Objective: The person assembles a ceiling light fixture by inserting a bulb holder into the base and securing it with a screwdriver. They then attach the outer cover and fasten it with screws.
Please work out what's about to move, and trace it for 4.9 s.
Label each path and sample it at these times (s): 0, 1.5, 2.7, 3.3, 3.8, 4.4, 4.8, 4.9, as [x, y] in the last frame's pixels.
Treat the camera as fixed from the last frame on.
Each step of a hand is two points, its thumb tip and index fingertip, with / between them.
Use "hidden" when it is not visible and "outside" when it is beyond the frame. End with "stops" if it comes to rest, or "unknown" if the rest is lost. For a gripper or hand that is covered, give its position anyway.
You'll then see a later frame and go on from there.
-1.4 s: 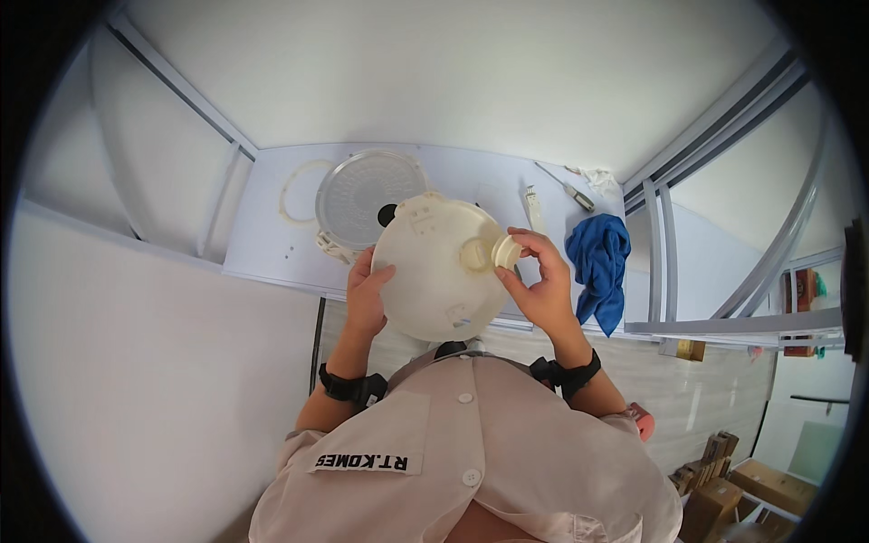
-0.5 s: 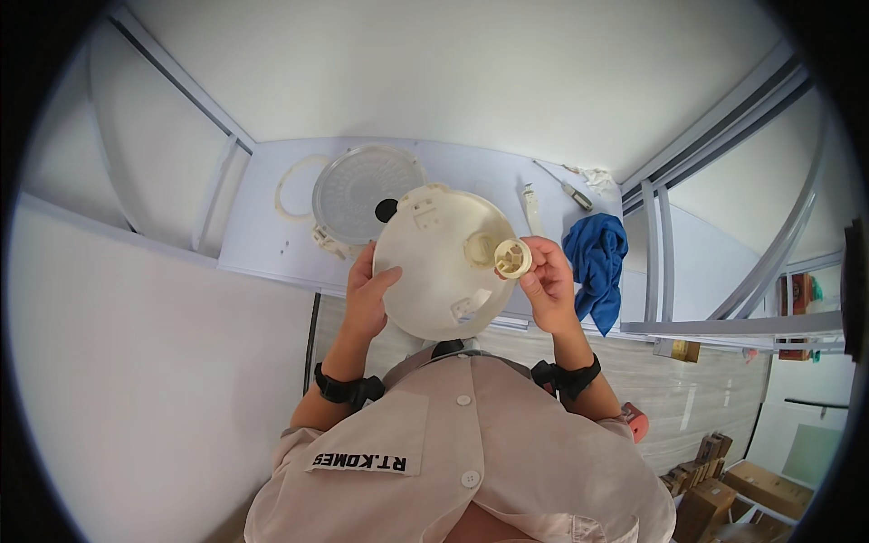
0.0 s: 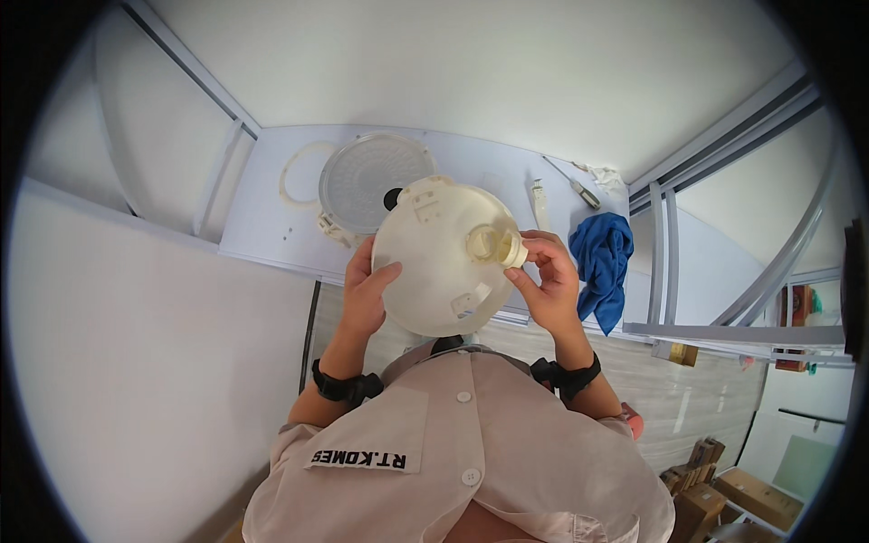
round cream plastic lid: [443, 258] [445, 253] [453, 250] [461, 251] [458, 247] [454, 261] [469, 270] [472, 276]
small round cream insert: [511, 248] [496, 244] [499, 239] [505, 238] [500, 233] [489, 256] [500, 253] [502, 252]
left hand: [394, 266]/[398, 234] [394, 260]/[397, 228] [408, 265]/[412, 230] [420, 279]/[424, 235] [416, 262]/[418, 224] [406, 266]/[411, 234] [418, 278]/[426, 263] [422, 283]/[436, 270]
right hand: [506, 270]/[520, 240] [491, 265]/[500, 233] [490, 258]/[507, 227] [493, 253]/[515, 238] [494, 244]/[509, 229] [544, 258]/[560, 240] [542, 259]/[552, 238] [544, 257]/[553, 237]

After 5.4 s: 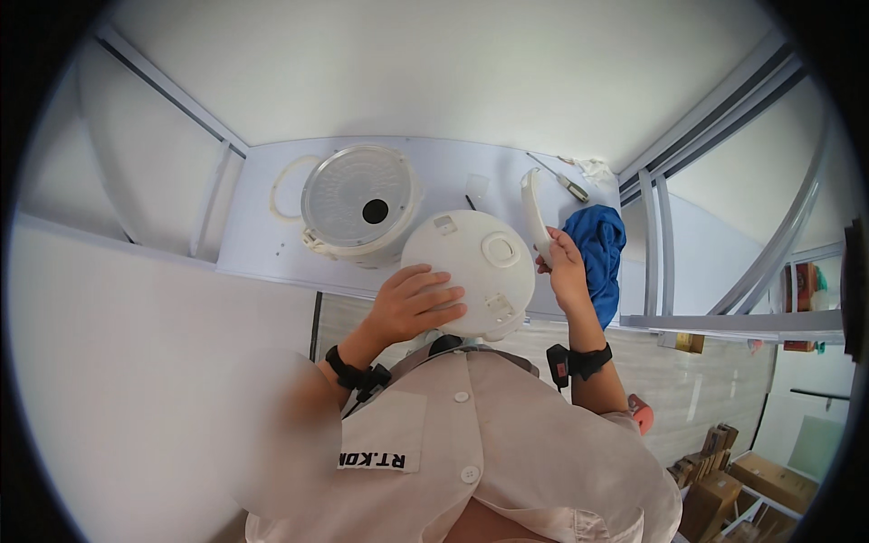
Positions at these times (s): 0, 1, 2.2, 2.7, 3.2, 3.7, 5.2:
round cream plastic lid: [468, 273] [474, 264] [458, 246] [459, 245] [462, 248] [455, 249] [452, 244]
small round cream insert: [500, 250] [518, 254] hidden [500, 223] [500, 227] [496, 229] [490, 222]
curved cream plastic handle: [534, 217] [549, 202] [467, 247] [452, 249] [443, 258] [445, 255] [454, 240]
left hand: [448, 306]/[459, 307] [427, 287]/[419, 226] [436, 251]/[427, 219] [438, 254]/[429, 222] [439, 255]/[428, 223] [437, 263]/[427, 227] [424, 244]/[421, 216]
right hand: [548, 241]/[540, 230] [528, 248]/[538, 223] [508, 285]/[514, 251] [495, 282]/[499, 246] [487, 292]/[488, 250] [492, 293]/[492, 248] [485, 254]/[530, 206]

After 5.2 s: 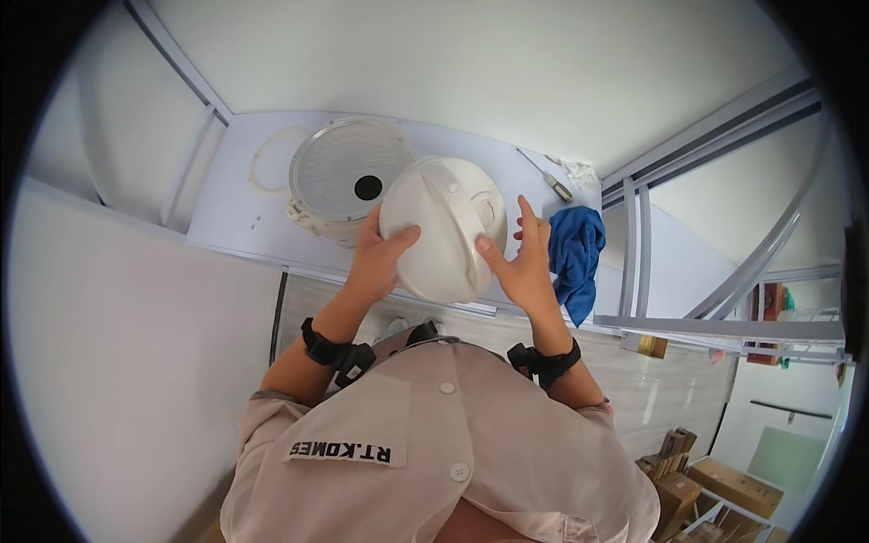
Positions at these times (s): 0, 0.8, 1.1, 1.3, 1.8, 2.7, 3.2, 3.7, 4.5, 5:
round cream plastic lid: [443, 229] [475, 217] [474, 221] [465, 228] [455, 230] [455, 247] [466, 248] [450, 248] [443, 228] [438, 213]
small round cream insert: [483, 210] [515, 195] [500, 199] [481, 207] [441, 210] [436, 233] [473, 212] [461, 202] [435, 172] [417, 241]
curved cream plastic handle: [462, 223] [480, 209] [473, 226] [459, 241] [445, 260] [447, 275] [464, 249] [451, 243] [434, 197] hidden
left hand: [415, 227]/[412, 199] [443, 233]/[427, 201] [434, 247]/[406, 194] [425, 243]/[394, 191] [406, 250]/[385, 202] [413, 277]/[387, 207] [427, 276]/[399, 200] [410, 248]/[383, 195] [381, 264]/[355, 195] [392, 213]/[373, 195]
right hand: [475, 242]/[522, 200] [506, 227]/[544, 204] [479, 263]/[551, 197] [476, 285]/[532, 201] [503, 300]/[520, 245] [505, 286]/[511, 268] [522, 258]/[526, 233] [493, 309]/[517, 225] [524, 244]/[520, 182] [535, 204]/[487, 226]

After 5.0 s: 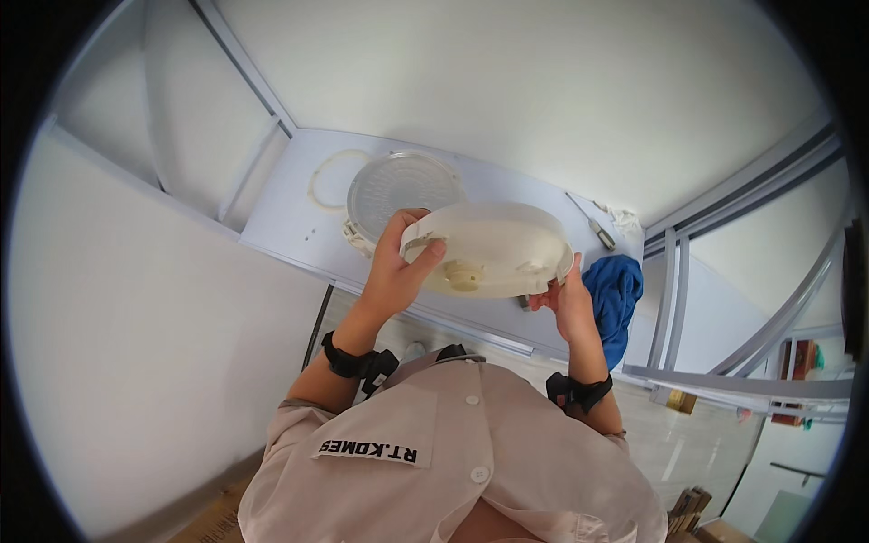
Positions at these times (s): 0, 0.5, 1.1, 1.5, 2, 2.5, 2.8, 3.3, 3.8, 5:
round cream plastic lid: [486, 251] [511, 285] [480, 296] [457, 273] [470, 281] [490, 280] [493, 277] [502, 278] stops
small round cream insert: [463, 276] [487, 312] [459, 322] [445, 300] [460, 309] [477, 305] [476, 302] hidden hidden hidden
large gray-handled screwdriver: [523, 300] [523, 300] [523, 300] [523, 300] [530, 288] [593, 292] [584, 294] [575, 292] [583, 280] [591, 319]
left hand: [443, 248]/[427, 227] [478, 275]/[470, 252] [449, 282]/[445, 264] [425, 267]/[416, 250] [442, 278]/[431, 264] [463, 273]/[444, 254] [465, 270]/[438, 247] [506, 297]/[508, 283] [539, 314]/[543, 305] [517, 284]/[517, 278]
right hand: [577, 252]/[531, 268] [579, 293]/[540, 319] [511, 330]/[516, 313] [525, 304]/[539, 282] [525, 303]/[535, 284] [579, 312]/[594, 310] [573, 315]/[583, 310] [569, 310]/[579, 306] [551, 309]/[560, 302] [582, 335]/[587, 330]

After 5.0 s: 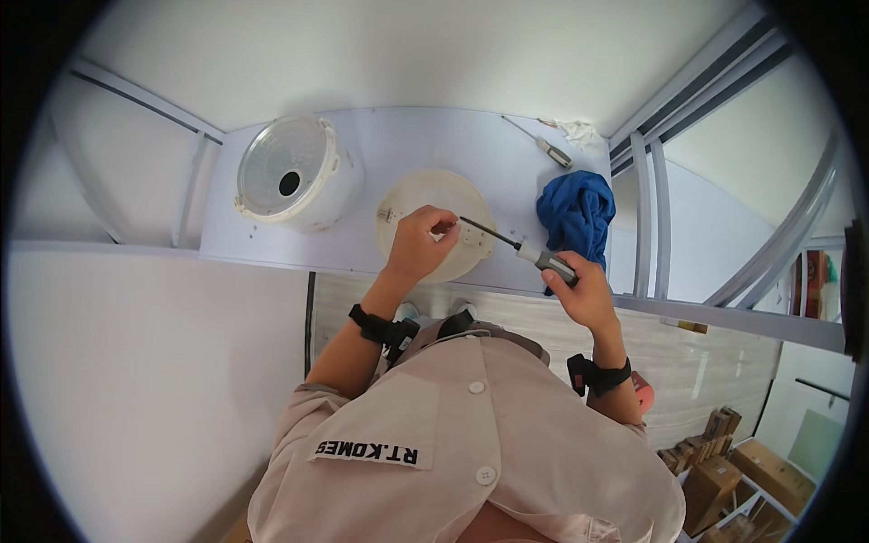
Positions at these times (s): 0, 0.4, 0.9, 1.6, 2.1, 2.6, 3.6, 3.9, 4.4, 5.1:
large gray-handled screwdriver: [530, 254] [541, 254] [536, 230] [514, 251] [558, 250] [329, 146] [362, 164] [507, 222] [625, 277] [615, 264]
left hand: [456, 228]/[453, 221] [459, 241]/[455, 233] [469, 250]/[469, 244] [472, 253]/[474, 248] [474, 248]/[477, 238] [467, 249]/[476, 232] [463, 249]/[472, 234] stops
right hand: [542, 272]/[550, 265] [541, 284]/[548, 270] [563, 288]/[573, 261] [556, 301]/[559, 277] [515, 260]/[537, 236] [508, 238]/[531, 218] [497, 237]/[518, 215] [487, 236]/[518, 225] [481, 236]/[492, 211] [487, 234]/[506, 217]

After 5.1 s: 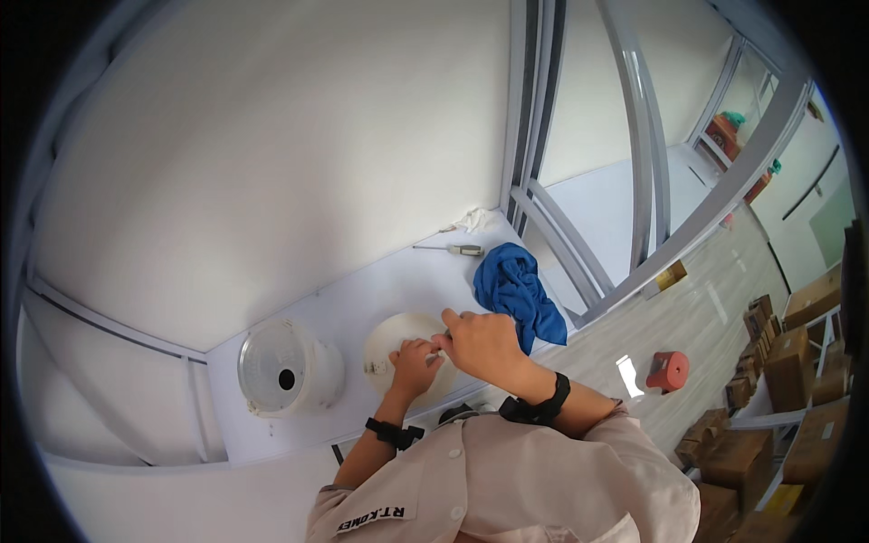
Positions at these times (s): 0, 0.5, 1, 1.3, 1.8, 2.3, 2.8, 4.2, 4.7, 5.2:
large gray-handled screwdriver: [445, 337] [443, 344] [449, 344] [448, 344] [442, 345] [443, 341] [446, 339] [500, 323] [519, 322] [504, 307]
left hand: [441, 361]/[438, 353] [442, 358]/[438, 352] [444, 358]/[441, 351] [443, 358]/[442, 348] [443, 357]/[440, 349] [442, 357]/[440, 350] [443, 358]/[440, 351] [478, 336]/[476, 330] [479, 337]/[479, 335] [473, 331]/[470, 328]
right hand: [448, 345]/[452, 324] [444, 347]/[443, 316] [454, 343]/[458, 325] [442, 346]/[450, 327] [437, 345]/[440, 324] [442, 348]/[452, 325] [452, 341]/[451, 324] [509, 323]/[516, 299] [527, 327]/[534, 304] [519, 313]/[525, 291]

